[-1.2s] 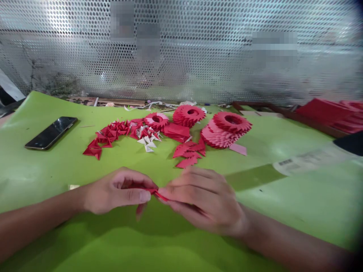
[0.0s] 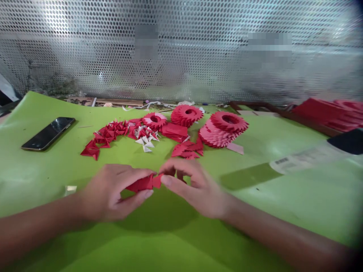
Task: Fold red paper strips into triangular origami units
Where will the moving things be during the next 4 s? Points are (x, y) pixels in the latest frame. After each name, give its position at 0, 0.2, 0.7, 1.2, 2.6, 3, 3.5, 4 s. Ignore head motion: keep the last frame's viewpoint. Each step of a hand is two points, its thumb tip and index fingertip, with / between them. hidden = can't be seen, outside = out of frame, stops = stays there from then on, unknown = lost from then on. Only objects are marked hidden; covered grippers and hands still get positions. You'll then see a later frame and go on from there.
chain of red origami units: (140, 184) (142, 183) (145, 189) (151, 201) (141, 187) (144, 174) stops
left hand: (150, 188)/(153, 185) (148, 185)/(151, 176) (151, 195)/(152, 186) (148, 208)/(153, 199) (151, 194)/(153, 190) (148, 178)/(150, 179) stops
right hand: (159, 177)/(162, 182) (157, 174)/(167, 191) (153, 171)/(162, 185) (102, 139)/(112, 142) (162, 171)/(174, 182) (170, 162)/(159, 163) (165, 171)/(160, 175) (168, 162)/(164, 169)

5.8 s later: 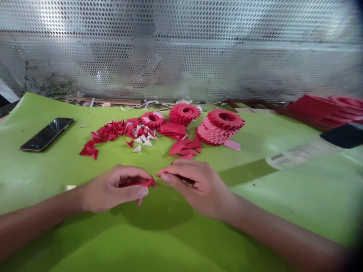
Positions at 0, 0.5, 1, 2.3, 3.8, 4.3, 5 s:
chain of red origami units: (140, 184) (138, 191) (141, 195) (139, 194) (139, 194) (143, 193) (144, 201)
red triangular origami unit: (161, 175) (164, 176) (157, 194) (157, 195) (158, 192) (159, 194) (157, 200)
left hand: (148, 190)/(151, 190) (148, 200)/(154, 203) (149, 203)/(153, 206) (151, 204)/(151, 206) (155, 204)/(146, 209) (155, 201)/(147, 208) (151, 202)/(151, 196)
right hand: (163, 174)/(159, 181) (165, 176)/(159, 171) (164, 194)/(157, 192) (162, 197)/(156, 196) (161, 192)/(153, 190) (161, 194)/(154, 188) (166, 196)/(160, 196)

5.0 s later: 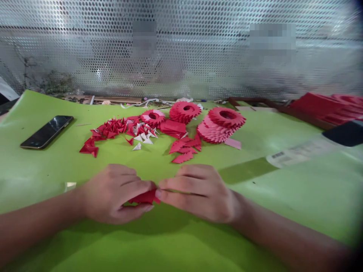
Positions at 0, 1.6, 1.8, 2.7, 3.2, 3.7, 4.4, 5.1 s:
chain of red origami units: (143, 198) hidden hidden (169, 146) stops
red origami unit strip: hidden (129, 142) (128, 144) (138, 172) (142, 173) (141, 167) (146, 187) (140, 177)
left hand: (150, 199)/(151, 194) (124, 145)/(129, 142) (126, 147)/(128, 144) (146, 176)/(143, 175) (141, 172)/(145, 174) (139, 165)/(150, 162) (145, 184)/(149, 186) (147, 177)/(146, 174)
right hand: (165, 193)/(159, 193) (141, 126)/(144, 132) (137, 129)/(139, 132) (155, 179)/(161, 175) (152, 170)/(150, 167) (152, 160)/(147, 161) (144, 178)/(143, 174) (148, 175)/(147, 175)

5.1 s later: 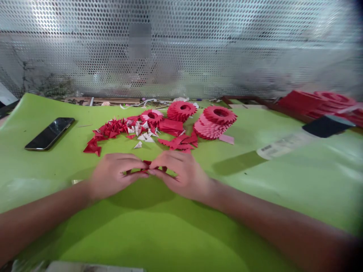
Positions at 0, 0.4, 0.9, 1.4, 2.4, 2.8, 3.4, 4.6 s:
red origami unit strip: (143, 172) (145, 162) (148, 165) (143, 165) (146, 162) (145, 160) (144, 162) (146, 160)
red triangular origami unit: (147, 163) (159, 151) (159, 156) (157, 158) (155, 159) (164, 150) (157, 165) (153, 158)
left hand: (150, 172)/(149, 170) (143, 163)/(146, 155) (148, 168)/(146, 168) (144, 167)/(144, 169) (145, 162)/(148, 161) (141, 157)/(143, 159) (143, 162)/(147, 163) (144, 163)/(144, 166)
right hand: (151, 170)/(150, 170) (162, 148)/(159, 146) (155, 163)/(149, 159) (155, 154)/(157, 162) (155, 153)/(148, 155) (158, 155)/(157, 150) (153, 167)/(150, 166) (158, 158)/(154, 160)

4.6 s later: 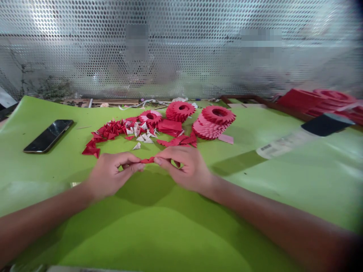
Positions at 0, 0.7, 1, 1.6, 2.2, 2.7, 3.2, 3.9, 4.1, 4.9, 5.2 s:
red origami unit strip: (144, 161) (144, 162) (143, 165) (141, 164) (146, 168) (147, 168) (141, 162) (145, 161) (143, 165) (144, 172) (145, 171)
red triangular origami unit: hidden hidden hidden hidden hidden (156, 158) (160, 157) (165, 155) (164, 161) (156, 173) (156, 173)
left hand: (143, 164)/(143, 168) (147, 164)/(147, 175) (146, 167)/(144, 177) (145, 166)/(141, 179) (146, 170)/(139, 184) (148, 172)/(147, 178) (143, 164)/(146, 170) (145, 161)/(150, 162) (150, 171)/(152, 163) (151, 178)/(154, 172) (152, 177)/(153, 173)
right hand: (156, 159)/(153, 161) (154, 158)/(148, 164) (153, 164)/(150, 166) (150, 164)/(147, 167) (132, 136)/(130, 140) (153, 163)/(157, 166) (160, 158)/(157, 159) (162, 157)/(154, 151) (162, 163)/(158, 162) (160, 173)/(155, 176) (162, 174)/(156, 178)

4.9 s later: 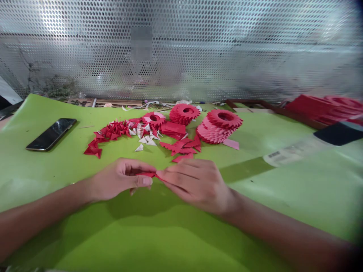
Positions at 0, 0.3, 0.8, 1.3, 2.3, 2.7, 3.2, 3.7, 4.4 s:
red origami unit strip: (146, 175) (147, 174) (144, 171) (147, 178) (156, 188) (152, 168) (150, 169) (149, 172) (144, 177)
red triangular origami unit: (159, 177) (159, 177) (158, 168) hidden hidden hidden hidden hidden hidden
red triangular origami unit: hidden hidden hidden hidden (115, 146) (163, 153) (164, 158) (158, 172) (161, 175)
left hand: (153, 182)/(156, 175) (154, 181)/(155, 176) (153, 178)/(155, 169) (156, 183)/(157, 174) (149, 188)/(159, 188) (149, 167)/(155, 169) (150, 171)/(156, 174) (151, 173)/(156, 177) (153, 181)/(156, 169)
right hand: (163, 177)/(158, 180) (164, 178)/(159, 182) (162, 173)/(158, 162) (153, 174)/(159, 188) (114, 142)/(115, 144) (160, 150)/(157, 152) (159, 160)/(156, 153) (164, 173)/(157, 176) (163, 169)/(158, 161)

